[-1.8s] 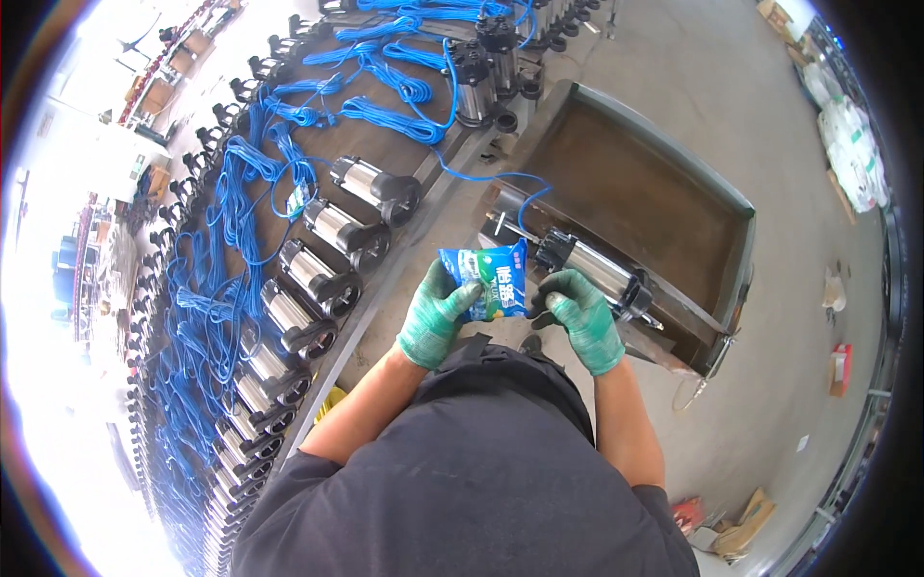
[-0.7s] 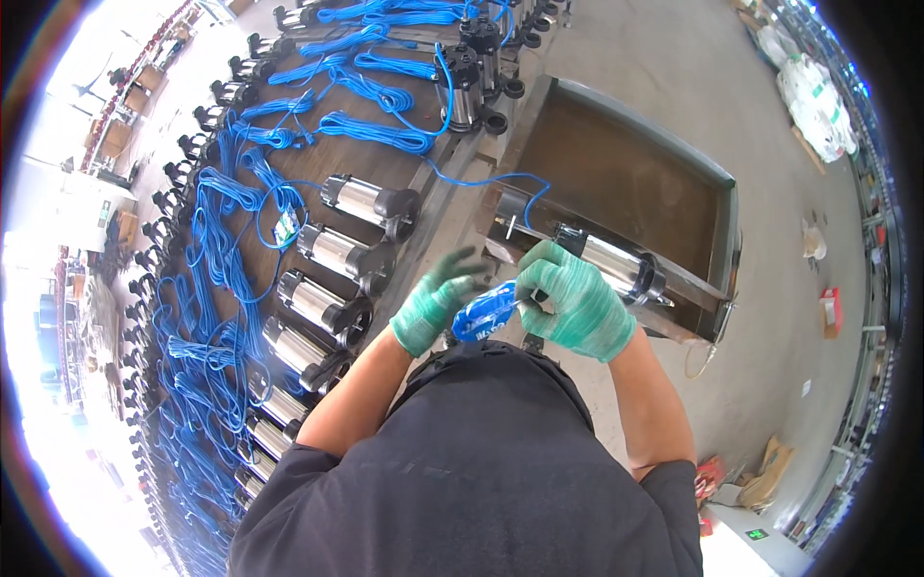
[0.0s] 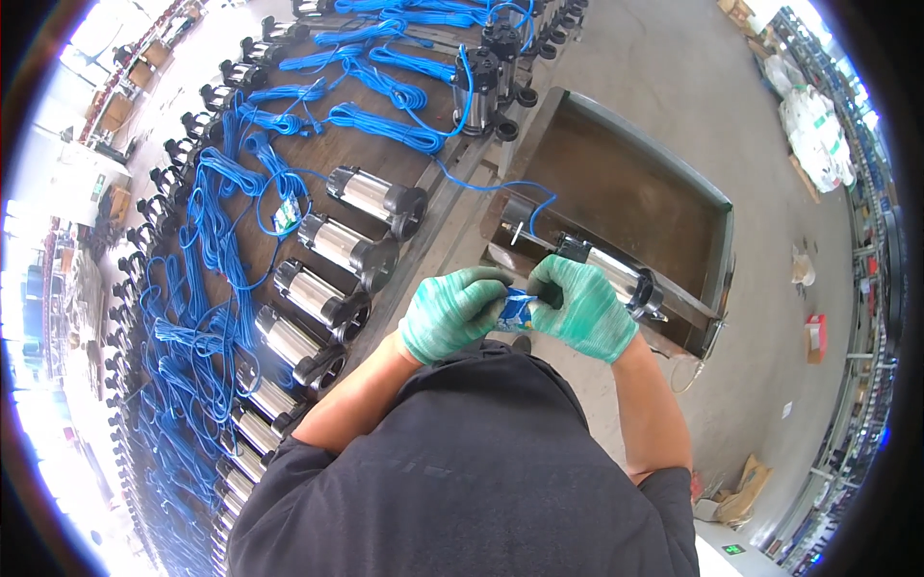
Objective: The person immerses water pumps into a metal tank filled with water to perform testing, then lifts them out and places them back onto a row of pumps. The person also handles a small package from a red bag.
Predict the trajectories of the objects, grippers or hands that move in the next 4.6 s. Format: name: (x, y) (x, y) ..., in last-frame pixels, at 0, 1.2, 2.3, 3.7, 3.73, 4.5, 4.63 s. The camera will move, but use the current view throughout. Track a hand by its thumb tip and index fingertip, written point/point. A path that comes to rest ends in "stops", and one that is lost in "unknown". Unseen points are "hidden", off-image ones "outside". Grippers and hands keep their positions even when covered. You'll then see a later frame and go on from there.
blue plastic packet: (514, 309) (494, 334) (526, 374) hidden hidden (245, 265) (239, 256)
left hand: (497, 305)/(503, 290) (481, 295)/(486, 289) (525, 400)/(534, 336) (406, 540)/(416, 513) (407, 538)/(416, 505) (248, 268)/(249, 260) (241, 262)/(237, 258)
right hand: (533, 313)/(535, 289) (523, 315)/(526, 306) (576, 375)/(609, 362) outside/(496, 567) outside/(489, 552) (308, 246)/(301, 208) (351, 241)/(351, 203)

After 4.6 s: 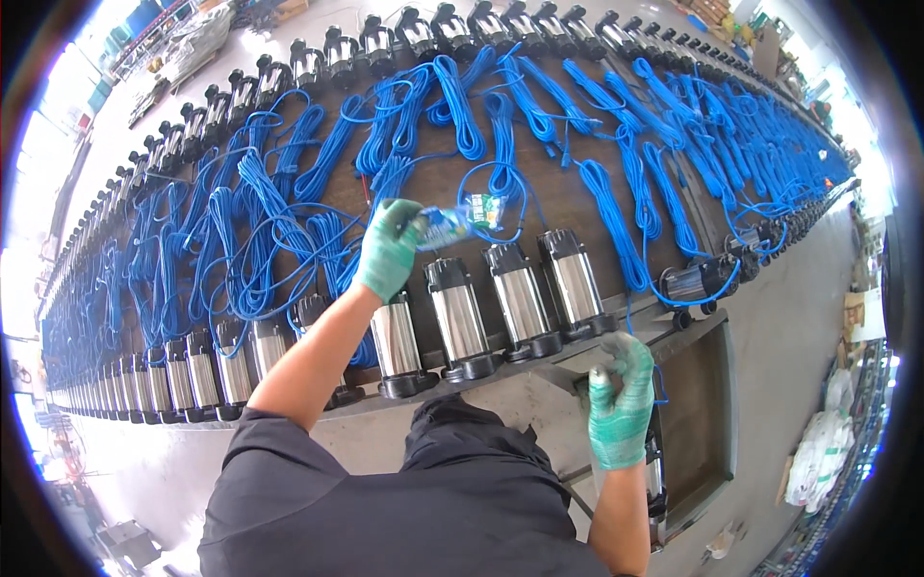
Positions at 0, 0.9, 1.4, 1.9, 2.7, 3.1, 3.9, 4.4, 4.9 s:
blue plastic packet: (440, 226) (400, 193) stops
green and white plastic packet: (485, 211) (485, 211) (485, 211) (481, 218) (357, 200) (449, 168) (441, 217) (416, 243) (411, 242)
left hand: (424, 223)/(422, 212) (394, 195)/(386, 195) (465, 227)/(461, 216) (479, 221)/(467, 216) (347, 200)/(349, 199) (432, 167)/(435, 161) (432, 207)/(440, 203) (393, 242)/(406, 238) (349, 231)/(341, 219)
right hand: (593, 367)/(619, 337) (578, 393)/(589, 374) (580, 414)/(590, 398) (576, 418)/(584, 403) (572, 409)/(579, 396) (564, 399)/(573, 384) (558, 410)/(567, 398) (553, 400)/(559, 387) (559, 401)/(565, 387)

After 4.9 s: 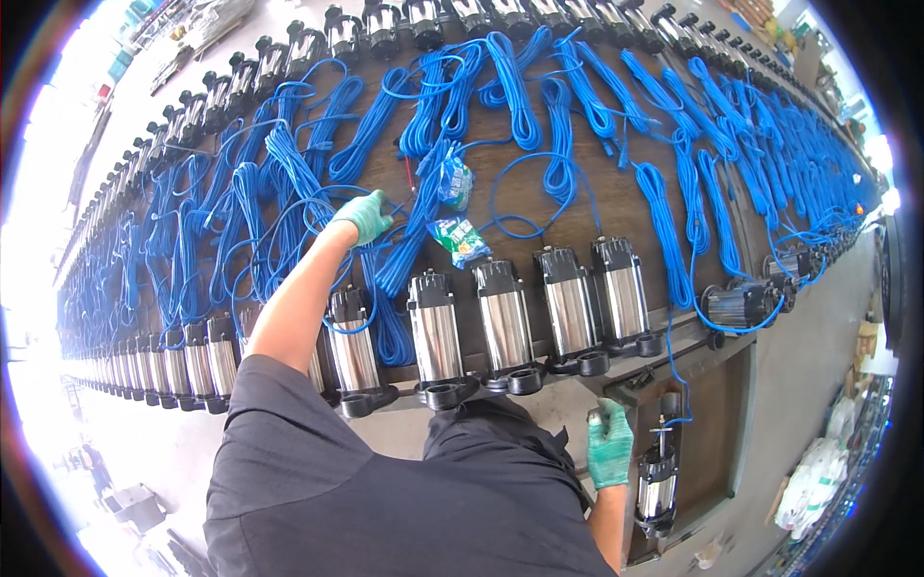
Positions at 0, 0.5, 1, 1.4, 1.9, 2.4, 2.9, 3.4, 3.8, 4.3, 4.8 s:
metal T-handle clamp screw: (661, 437) (661, 437) (661, 437) (661, 437) (651, 425) (642, 414) (633, 404) (641, 413) (634, 407) (640, 415) (643, 420)
blue power cable: (312, 193) (307, 199) (313, 200) (511, 370) hidden hidden hidden hidden hidden hidden hidden
left hand: (389, 217)/(380, 203) (178, 165)/(185, 155) (258, 223)/(239, 200) (629, 379)/(642, 363) (633, 472)/(674, 458) (630, 464)/(672, 452) (643, 390)/(639, 384) (645, 403)/(652, 393) (640, 394)/(635, 390) (645, 404)/(640, 401) (645, 402)/(640, 402)
right hand: (594, 415)/(601, 400) (596, 412)/(602, 398) (604, 443)/(613, 431) (604, 500)/(610, 491) (618, 542)/(623, 539) (637, 531)/(644, 528) (637, 509)/(632, 505) (643, 506)/(648, 502) (654, 490)/(658, 486) (655, 494)/(659, 489) (657, 503)/(661, 497)

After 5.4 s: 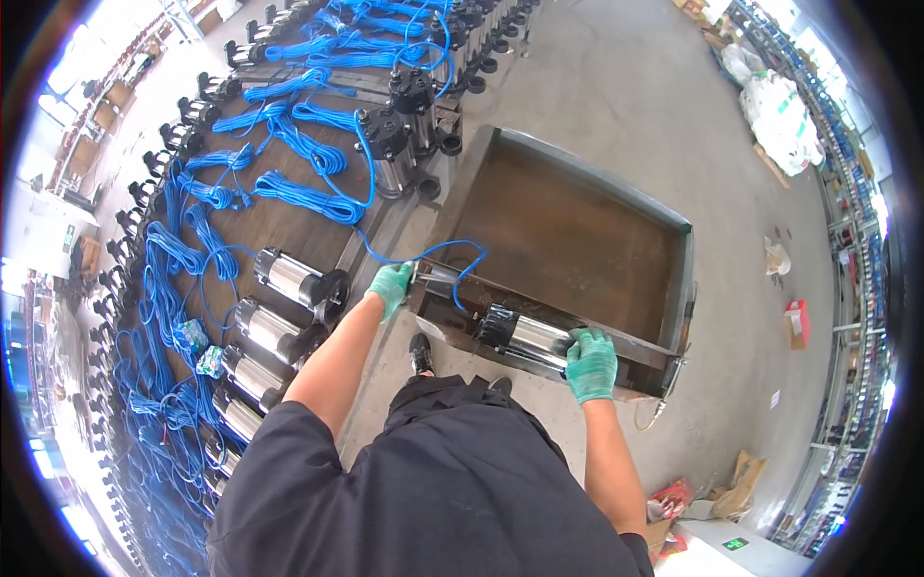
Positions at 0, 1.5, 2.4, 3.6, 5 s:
left hand: (411, 259)/(417, 273) (470, 335)/(475, 299) (473, 334)/(477, 303) (476, 337)/(481, 308) (466, 320)/(464, 285)
right hand: (577, 345)/(576, 334) (587, 348)/(579, 341) (574, 362)/(574, 347) (573, 372)/(574, 354) (587, 355)/(594, 330)

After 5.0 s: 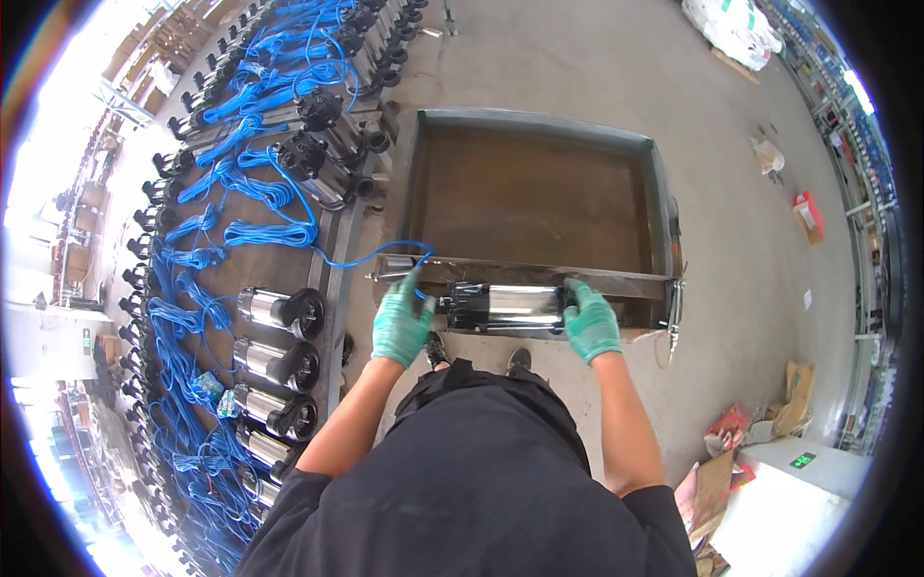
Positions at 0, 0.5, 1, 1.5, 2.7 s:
steel and black water pump with blue cord: (515, 307) (577, 298) stops
left hand: (432, 302)/(421, 269) (396, 353)/(392, 341) (377, 409)/(378, 407) stops
right hand: (572, 305)/(574, 278) (617, 306)/(618, 292) (602, 309)/(607, 299) (597, 309)/(606, 299) (609, 305)/(610, 291)

